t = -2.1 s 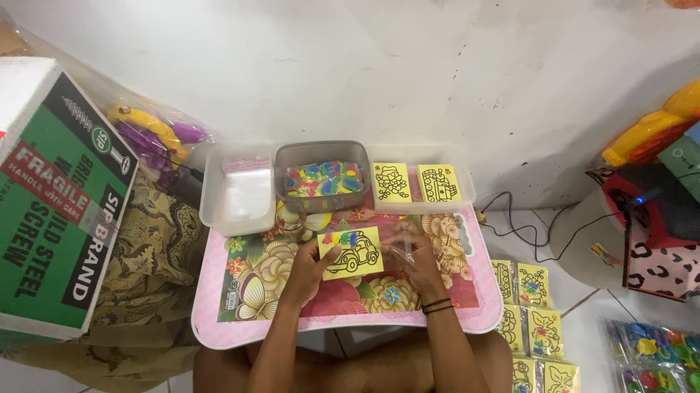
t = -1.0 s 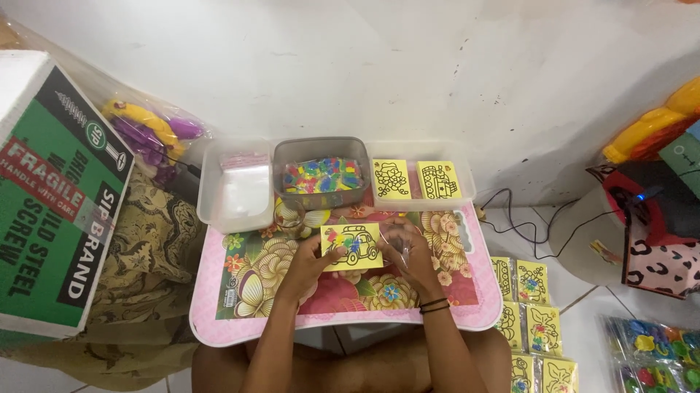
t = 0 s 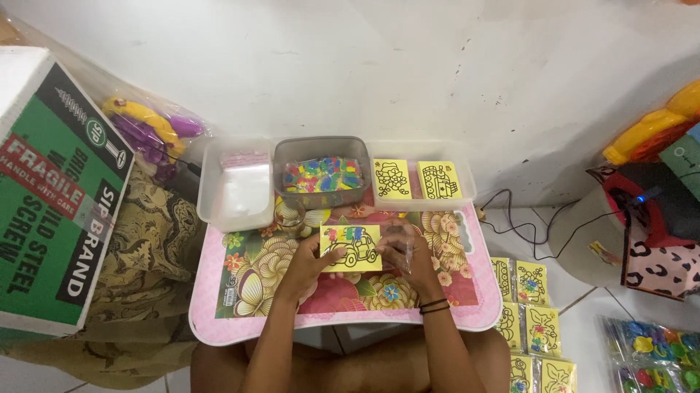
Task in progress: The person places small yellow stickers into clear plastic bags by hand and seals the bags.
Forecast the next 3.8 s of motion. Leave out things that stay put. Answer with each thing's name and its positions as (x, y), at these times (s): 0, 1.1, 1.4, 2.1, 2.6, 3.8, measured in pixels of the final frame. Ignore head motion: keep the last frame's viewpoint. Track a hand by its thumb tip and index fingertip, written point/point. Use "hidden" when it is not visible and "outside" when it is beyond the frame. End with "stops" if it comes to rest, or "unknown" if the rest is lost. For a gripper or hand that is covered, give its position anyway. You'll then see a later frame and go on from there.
bagged yellow car sticker with colorful pieces: (351, 248) (352, 249) (351, 250) (351, 249) (351, 249) (368, 266)
left hand: (346, 249)/(342, 246) (347, 252)/(343, 247) (348, 253)/(344, 247) (345, 252)/(341, 248) (347, 252)/(342, 248) (345, 251)/(344, 226)
right hand: (376, 248)/(378, 246) (374, 248)/(377, 245) (373, 245)/(377, 235) (380, 244)/(378, 241) (374, 253)/(369, 251) (385, 237)/(414, 199)

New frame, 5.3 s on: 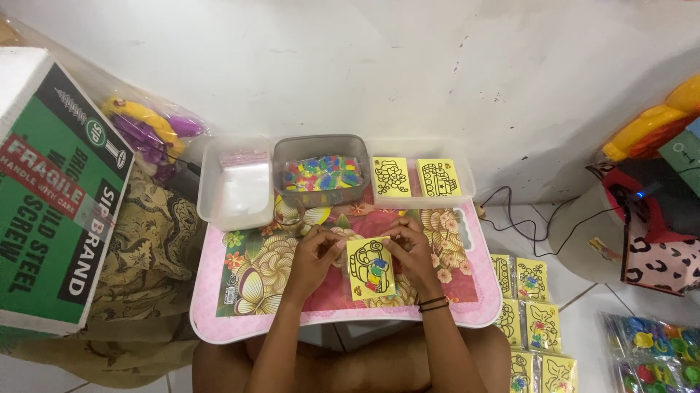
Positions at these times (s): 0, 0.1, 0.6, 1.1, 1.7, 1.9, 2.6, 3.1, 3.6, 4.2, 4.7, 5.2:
bagged yellow car sticker with colorful pieces: (370, 267) (370, 268) (369, 265) (371, 267) (363, 257) (362, 257) (361, 257) (362, 260) (367, 262) (365, 257) (384, 256) (554, 302)
left hand: (343, 243)/(346, 241) (342, 242)/(347, 242) (341, 245)/(346, 238) (341, 244)/(349, 235) (343, 243)/(340, 259) (342, 241)/(338, 259) (342, 241)/(340, 259) (344, 245)/(340, 262) (342, 243)/(340, 265) (339, 239)/(341, 261) (341, 241)/(347, 258) (343, 250)/(344, 253)
right hand: (382, 241)/(380, 237) (379, 242)/(377, 236) (382, 239)/(380, 234) (386, 237)/(382, 233) (383, 246)/(379, 219) (384, 249)/(382, 218) (377, 251)/(381, 216) (384, 243)/(384, 213) (385, 241)/(384, 215) (378, 245)/(382, 212) (399, 245)/(404, 244) (581, 308)/(586, 317)

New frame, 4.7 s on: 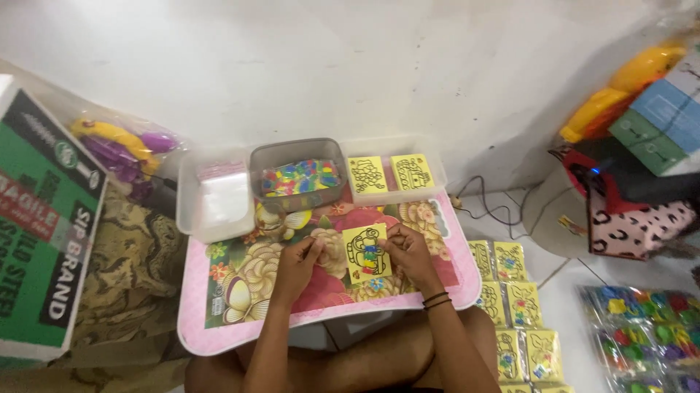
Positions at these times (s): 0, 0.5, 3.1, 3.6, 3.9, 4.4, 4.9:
bagged yellow car sticker with colorful pieces: (366, 252) (528, 277) (513, 247) (510, 248) (514, 249) (522, 253) (515, 265)
right hand: (379, 239)/(384, 239) (553, 280)/(559, 287) (482, 248)/(499, 232) (478, 248)/(502, 239) (483, 247)/(504, 241) (504, 234)/(521, 229) (441, 215)/(443, 200)

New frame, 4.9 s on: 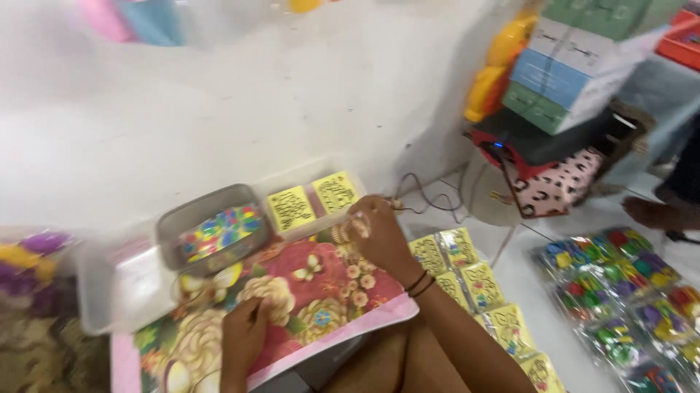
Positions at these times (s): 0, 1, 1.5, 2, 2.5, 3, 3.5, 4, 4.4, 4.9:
clear plastic bag: hidden hidden hidden hidden (119, 272) (266, 277) (272, 288) (265, 287) (262, 291) (254, 285)
left hand: (266, 306)/(266, 309) (218, 285)/(233, 284) (148, 267)/(151, 262) (172, 270)/(161, 278) (117, 254)/(124, 248) (262, 294)/(265, 287) (252, 304)/(252, 282) (242, 302)/(234, 279) (246, 295)/(250, 293) (238, 299)/(246, 313)
right hand: (352, 230)/(351, 215) (266, 288)/(281, 288) (264, 287)/(282, 288) (263, 288)/(281, 290) (269, 280)/(283, 288) (292, 252)/(277, 275) (285, 278)/(284, 276) (293, 266)/(291, 265) (278, 272)/(278, 273) (277, 269)/(281, 272)

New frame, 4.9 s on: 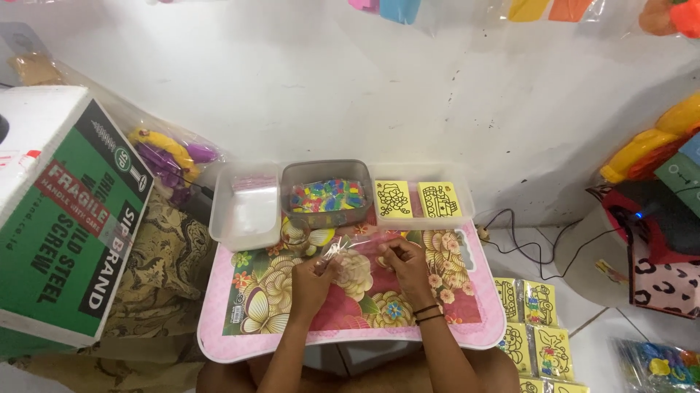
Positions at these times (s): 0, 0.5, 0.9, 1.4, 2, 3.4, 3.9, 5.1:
yellow tank sticker card: (440, 200) (440, 200) (440, 200) (440, 200) (440, 200) (440, 200) (449, 196) (418, 222)
left hand: (339, 259)/(340, 274) (342, 264)/(344, 267) (329, 260)/(338, 262) (337, 265)/(342, 269) (336, 258)/(341, 270) (332, 252)/(339, 250) (334, 251)/(341, 251) (328, 250)/(335, 252)
right hand: (378, 246)/(379, 251) (387, 247)/(384, 254) (389, 246)/(384, 253) (379, 253)/(379, 279) (398, 247)/(372, 251) (440, 195)/(438, 194) (426, 191)/(429, 196) (440, 244)/(433, 224)

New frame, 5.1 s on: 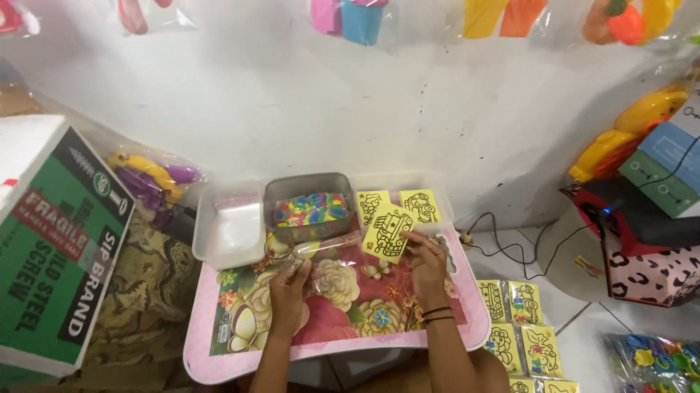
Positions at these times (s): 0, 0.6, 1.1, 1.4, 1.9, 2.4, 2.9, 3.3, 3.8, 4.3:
clear plastic bag: (332, 260) (336, 261) (335, 260) (337, 262) (348, 268) (343, 269) (341, 272) (338, 273) stops
yellow tank sticker card: (389, 231) (391, 240) (384, 246) (379, 248) (369, 255) (358, 261) (346, 269) (337, 274) (326, 280) (327, 278)
left hand: (305, 266)/(313, 267) (311, 261)/(318, 264) (313, 261)/(316, 262) (316, 263)/(320, 264) (327, 271)/(334, 273) (326, 273)/(330, 267) (335, 279)/(333, 279) (331, 277)/(325, 275) stops
right hand: (415, 252)/(406, 233) (404, 252)/(415, 235) (399, 256)/(409, 239) (394, 257)/(404, 239) (389, 252)/(391, 242) (371, 258)/(377, 253) (372, 263)/(373, 257) (373, 267)/(364, 262) (368, 277)/(360, 275) (373, 265)/(368, 270)

